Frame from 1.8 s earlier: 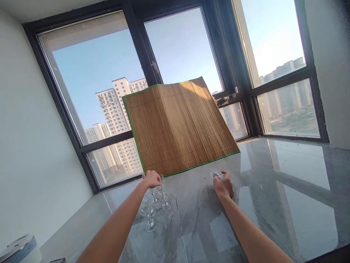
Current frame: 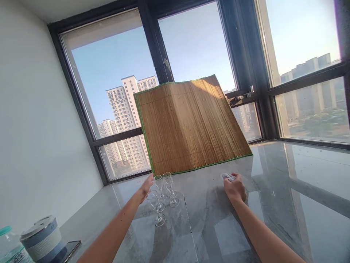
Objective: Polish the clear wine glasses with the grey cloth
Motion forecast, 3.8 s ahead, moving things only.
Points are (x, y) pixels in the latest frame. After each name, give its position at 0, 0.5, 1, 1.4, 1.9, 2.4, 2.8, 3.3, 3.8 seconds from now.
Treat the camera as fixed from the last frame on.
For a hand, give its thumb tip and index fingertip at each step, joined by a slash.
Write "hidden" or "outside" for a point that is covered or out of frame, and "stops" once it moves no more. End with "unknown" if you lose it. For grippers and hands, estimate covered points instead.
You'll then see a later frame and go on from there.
grey cloth: (229, 177) (228, 177) (227, 177) (212, 179) (196, 188) (194, 187) (194, 184) (198, 182) (200, 181)
clear wine glass: (156, 207) (156, 207) (173, 205) (190, 190) (186, 187) (182, 187) (188, 192) (190, 191) (191, 190)
left hand: (153, 173)/(155, 174) (152, 216)/(150, 207) (177, 212)/(175, 209) (188, 195)/(189, 193) (188, 192)/(189, 191) (184, 192)/(182, 187) (189, 198)/(190, 198) (189, 198)/(191, 199) (190, 200)/(191, 201)
right hand: (227, 177)/(232, 175) (227, 177)/(232, 175) (227, 177)/(232, 174) (212, 180)/(215, 173) (193, 191)/(196, 181) (190, 190)/(192, 180) (194, 186)/(192, 178) (197, 182)/(196, 180) (198, 181)/(205, 166)

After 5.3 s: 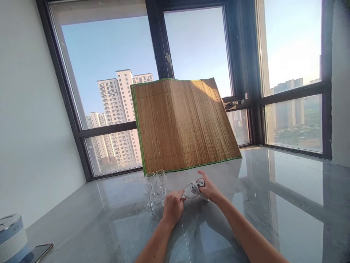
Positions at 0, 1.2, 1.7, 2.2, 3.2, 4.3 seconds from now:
clear wine glass: (188, 193) (188, 193) (189, 194) (188, 191) (178, 186) (199, 179)
left hand: (183, 198)/(186, 191) (184, 197)/(186, 191) (185, 200)/(186, 196) (186, 197)/(189, 194) (180, 191)/(181, 196) (174, 187)/(174, 184)
right hand: (198, 187)/(197, 172) (197, 180)/(198, 176) (197, 183)/(194, 178) (197, 179)/(196, 175) (199, 178)/(202, 172) (197, 186)/(200, 175)

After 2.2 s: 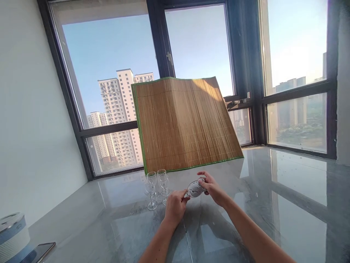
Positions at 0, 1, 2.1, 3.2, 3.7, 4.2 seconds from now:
grey cloth: (196, 188) (203, 181) (201, 185) (214, 180) (194, 182) (187, 188)
clear wine glass: (190, 191) (180, 186) (201, 179) (206, 174) stops
clear wine glass: (164, 189) (164, 189) (164, 189) (169, 188) (177, 185) (183, 189)
left hand: (188, 197)/(190, 194) (182, 191)/(183, 196) (176, 187)/(176, 184) (172, 190)/(171, 188) (179, 189)/(180, 189) (177, 196)/(182, 194)
right hand: (199, 179)/(198, 175) (201, 178)/(204, 172) (199, 186)/(202, 175) (215, 179)/(224, 174) (190, 182)/(194, 172) (188, 189)/(184, 179)

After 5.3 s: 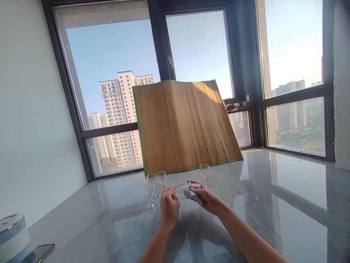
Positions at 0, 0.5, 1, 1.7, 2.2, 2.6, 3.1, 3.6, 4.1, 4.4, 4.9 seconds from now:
grey cloth: (192, 192) (189, 195) (192, 187) (187, 195) (197, 191) (205, 188) (209, 187) (205, 189) (185, 195) (194, 185) (190, 191)
clear wine glass: (181, 191) (182, 195) (181, 191) (180, 191) (196, 186) (208, 183) (213, 182) stops
clear wine glass: (150, 197) (150, 197) (150, 197) (150, 197) (150, 197) (150, 197) (148, 193) (160, 190) (176, 194) (182, 191) (178, 190)
left hand: (171, 195)/(178, 185) (173, 196)/(180, 187) (177, 197)/(178, 190) (179, 188)/(187, 191) (166, 185)/(163, 178) (152, 189)/(139, 186) (156, 192)/(147, 190) (166, 191)/(158, 183) (175, 198)/(181, 188) (177, 203)/(183, 188) (175, 197)/(174, 182)
right hand: (190, 189)/(188, 182) (186, 195)/(189, 182) (194, 186)/(193, 177) (186, 199)/(185, 185) unknown

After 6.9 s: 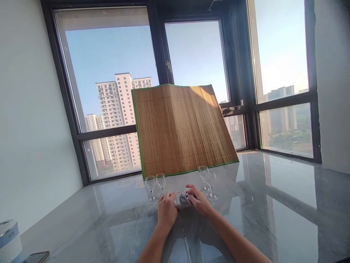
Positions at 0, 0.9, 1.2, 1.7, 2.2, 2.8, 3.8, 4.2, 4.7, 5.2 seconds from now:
grey cloth: (185, 198) (188, 197) (187, 194) (188, 195) (188, 196) (190, 194) (181, 213) (178, 218) (177, 217) (183, 209)
clear wine glass: (180, 199) (182, 197) (181, 196) (182, 196) (183, 197) (184, 197) (174, 199) (174, 197) (175, 196) (185, 186)
left hand: (173, 206)/(177, 192) (176, 203)/(181, 189) (177, 203)/(179, 189) (177, 203)/(180, 190) (179, 204)/(182, 190) (183, 205)/(184, 190) (159, 197)/(161, 191) stops
right hand: (190, 197)/(185, 188) (192, 200)/(188, 187) (192, 196)/(189, 179) (191, 190)/(191, 180) (192, 189)/(192, 184) (191, 188)/(193, 183) (183, 207)/(176, 204) (179, 215)/(173, 216) (177, 211)/(171, 208) (186, 201)/(183, 201)

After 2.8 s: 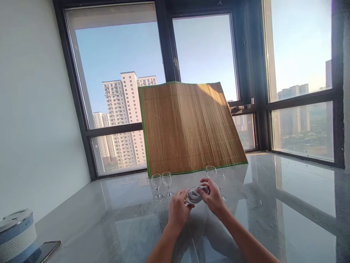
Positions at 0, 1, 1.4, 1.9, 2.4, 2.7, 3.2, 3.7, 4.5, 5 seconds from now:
grey cloth: (197, 194) (187, 213) (184, 217) (183, 217) (189, 208) (193, 202) (195, 203) (193, 202) (195, 197) (195, 199)
clear wine glass: (191, 197) (182, 198) (182, 196) (182, 195) (192, 185) (197, 182) stops
left hand: (190, 205)/(190, 189) (165, 196)/(167, 190) stops
right hand: (198, 188)/(200, 182) (189, 207)/(183, 203) (186, 215)/(180, 215) (184, 210)/(177, 207) (192, 201)/(190, 201) (197, 195)/(193, 192) (193, 204)/(193, 200) (197, 206)/(187, 192) (201, 204)/(192, 197) (196, 199)/(196, 201)

